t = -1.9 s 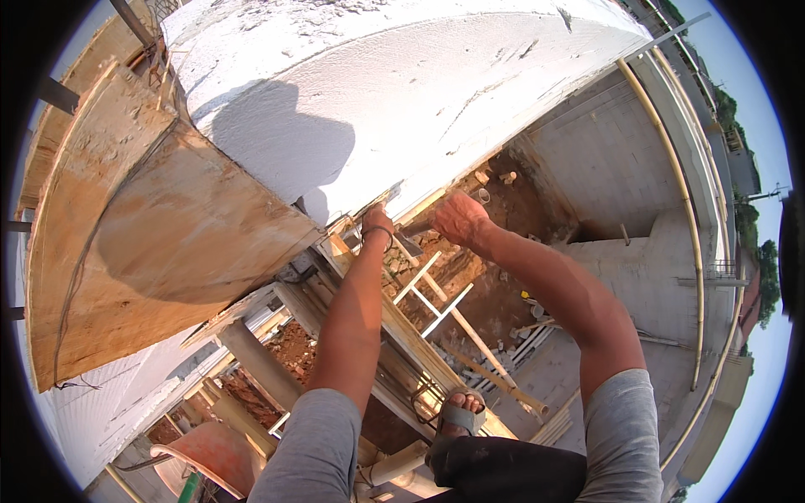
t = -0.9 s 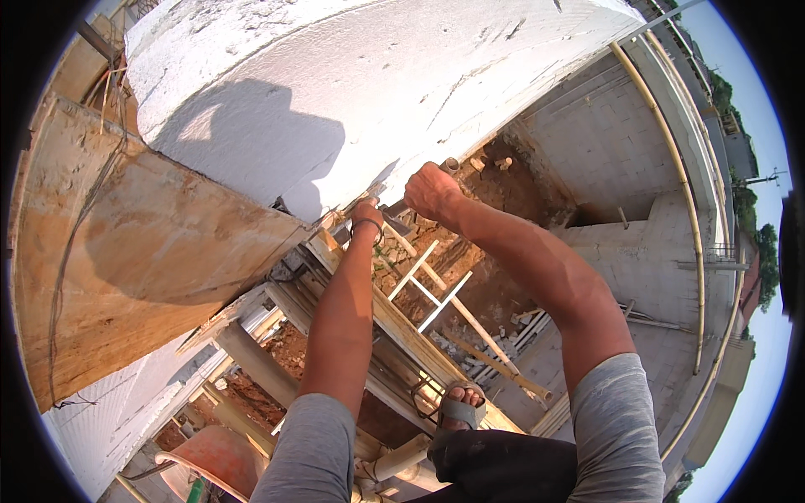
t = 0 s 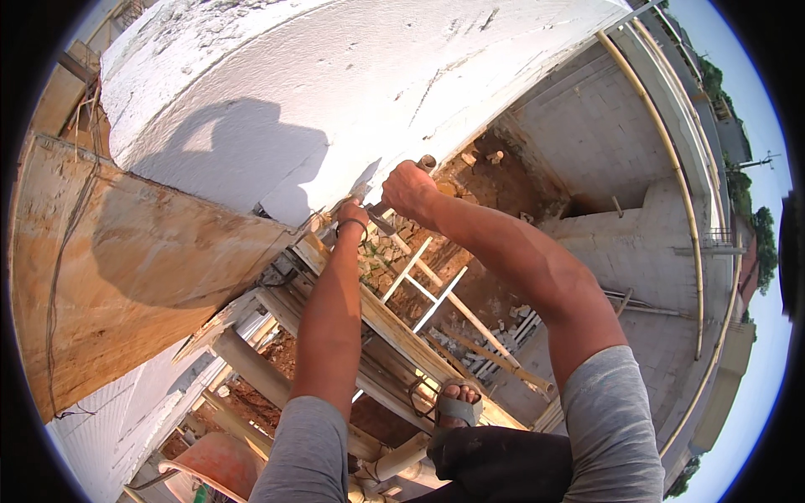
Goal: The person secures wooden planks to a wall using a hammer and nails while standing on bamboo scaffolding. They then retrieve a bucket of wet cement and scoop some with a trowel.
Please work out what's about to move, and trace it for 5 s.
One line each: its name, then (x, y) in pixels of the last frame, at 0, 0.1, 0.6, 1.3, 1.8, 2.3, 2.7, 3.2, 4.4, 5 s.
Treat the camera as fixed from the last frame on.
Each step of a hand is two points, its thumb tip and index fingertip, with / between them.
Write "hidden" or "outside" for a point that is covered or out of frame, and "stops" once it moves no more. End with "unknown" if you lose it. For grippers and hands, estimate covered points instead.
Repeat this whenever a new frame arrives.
hatchet-style hammer with wooden handle: (398, 194) (400, 202) (399, 200) (406, 201) (410, 206) (389, 186) (398, 190) (404, 213) (400, 192) (399, 192)
left hand: (357, 203)/(356, 199) (358, 202)/(359, 198) (355, 205)/(359, 199) (356, 212)/(355, 199) (364, 220)/(343, 206) (364, 222)/(346, 202) (364, 220)/(345, 205) (362, 215)/(345, 203) stops
right hand: (402, 205)/(411, 204) (405, 206)/(412, 206) (401, 205)/(402, 203) (411, 206)/(418, 205) (408, 204)/(412, 202) (401, 193)/(398, 187) (406, 191)/(407, 189) (408, 208)/(406, 204) (404, 190)/(411, 191) (403, 185)/(406, 184)

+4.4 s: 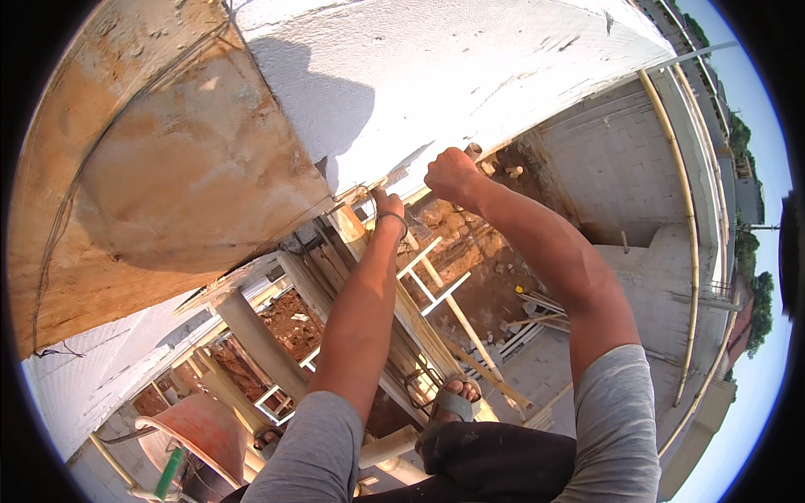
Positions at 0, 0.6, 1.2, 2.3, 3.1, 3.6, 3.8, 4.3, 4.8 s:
hatchet-style hammer with wooden handle: (438, 184) (437, 183) (487, 226) (217, 465) (219, 474) (219, 474) (219, 474) hidden hidden
left hand: (394, 199)/(380, 185) (393, 194)/(378, 183) (442, 309)/(448, 293) unknown
right hand: (443, 182)/(449, 184) (444, 176)/(445, 177) (512, 230)/(512, 232) (260, 486)/(239, 467) (208, 434)/(211, 410) (232, 442)/(237, 423) (235, 441)/(236, 423) unknown

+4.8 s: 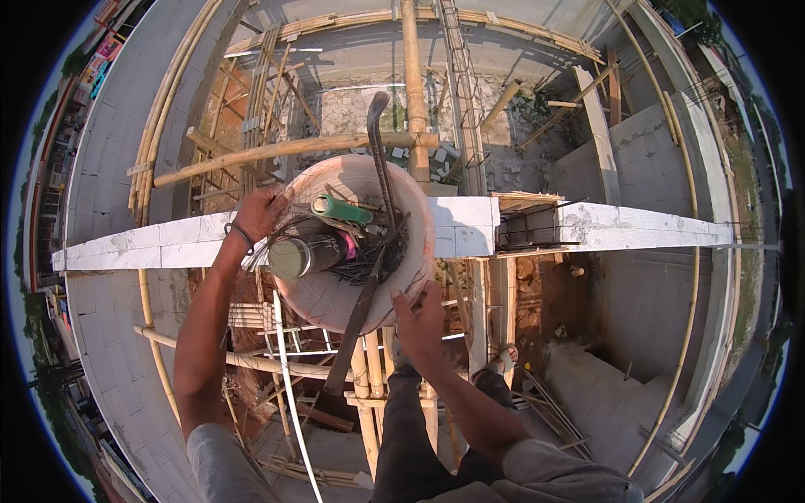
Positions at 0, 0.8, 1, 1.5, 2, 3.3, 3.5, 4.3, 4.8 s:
hatchet-style hammer with wooden handle: (361, 312) (347, 250) (324, 254) (290, 259) (283, 250) (286, 240) (289, 237) stops
pink plastic bucket of tools: (351, 243) (402, 202) (402, 202) (348, 219) (354, 221) (354, 214) (356, 213) (361, 215) (356, 220)
left hand: (290, 196)/(286, 201) (369, 79)/(377, 57) (425, 290)/(431, 250) (386, 271)/(389, 265) (384, 285)/(387, 277) (387, 271)/(386, 269) (388, 266)/(388, 265) (392, 265)/(393, 256) (394, 412)/(394, 399)
right hand: (396, 294)/(411, 289) (384, 323)/(391, 322) (411, 351)/(421, 354) (421, 362)/(428, 364) (416, 376)/(425, 378) (441, 427)/(444, 436) (430, 436)/(432, 441) (419, 437)/(423, 437) (441, 482)/(446, 467)

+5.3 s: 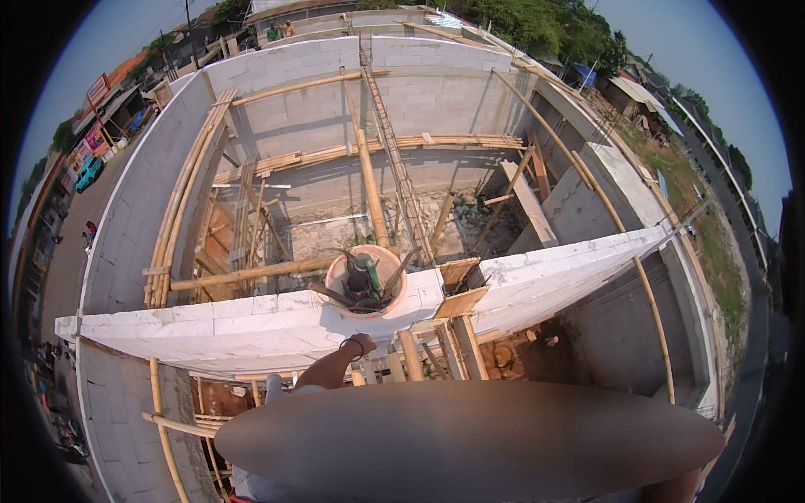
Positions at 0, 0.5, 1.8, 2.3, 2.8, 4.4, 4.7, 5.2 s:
left hand: (378, 348)/(369, 348) (372, 369)/(364, 368) (364, 376)/(358, 375) (368, 371)/(365, 371) (360, 369)/(359, 370) (258, 404)/(350, 442) (444, 268)/(451, 273) (425, 295)/(416, 282)

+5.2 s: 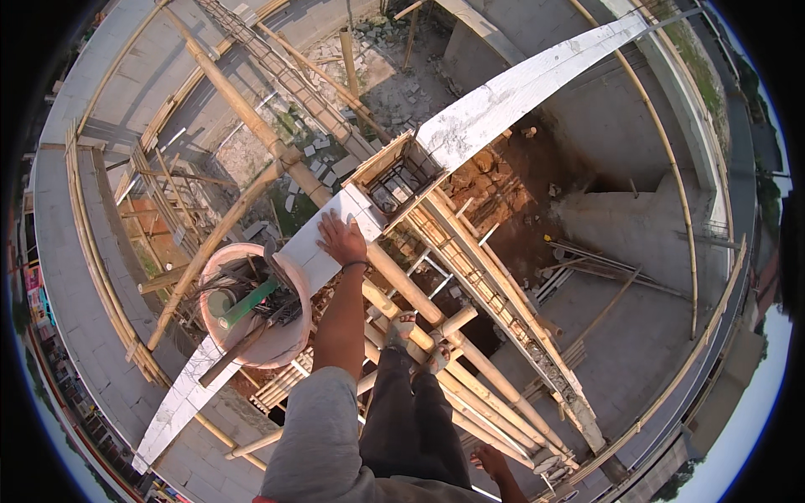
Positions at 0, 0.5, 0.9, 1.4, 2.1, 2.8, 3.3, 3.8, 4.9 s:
left hand: (354, 223)/(332, 212) (354, 231)/(331, 218) (356, 231)/(332, 220) (345, 228)/(324, 217) (314, 206)/(296, 200) (375, 280)/(367, 258) (373, 414)/(383, 408) (405, 344)/(398, 321) (532, 389)/(526, 387)
right hand: (478, 448)/(474, 451) (443, 453)/(445, 453) (446, 447)/(446, 449) (414, 376)/(416, 374) (406, 444)/(434, 443) (409, 439)/(427, 442) (433, 454)/(432, 447) (445, 458)/(431, 453) (472, 482)/(460, 478)

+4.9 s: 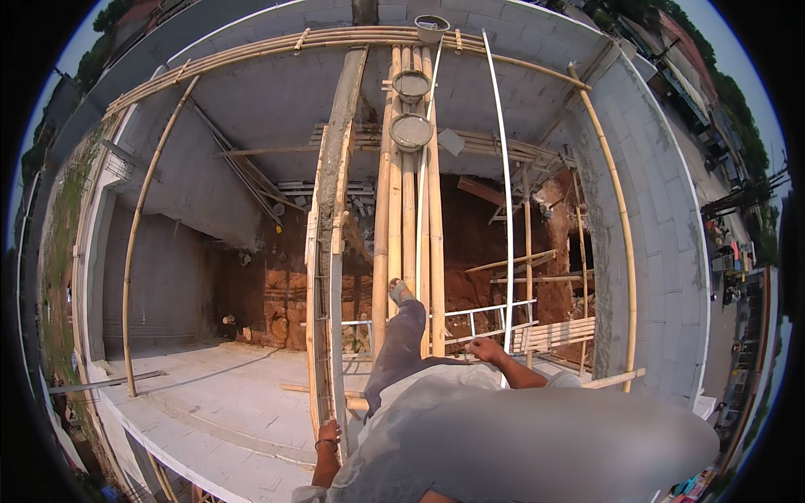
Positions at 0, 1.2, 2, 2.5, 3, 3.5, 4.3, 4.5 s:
gray bucket of wet cement: (411, 132) (411, 132) (412, 135) (397, 146) (375, 209) (363, 265) (340, 256) (338, 255)
left hand: (333, 416)/(337, 420) (356, 321)/(359, 327) (423, 317)/(433, 332) (434, 305)/(440, 311) (395, 271)/(402, 270) (395, 298)/(402, 289) (358, 272)/(361, 267) (352, 273)/(353, 264)
right hand: (464, 346)/(472, 349) (431, 175)/(436, 179) (416, 127)/(422, 131) (406, 134)/(410, 139) (384, 200)/(393, 202) (357, 262)/(362, 258) (344, 263)/(347, 258) (348, 264)/(348, 258)

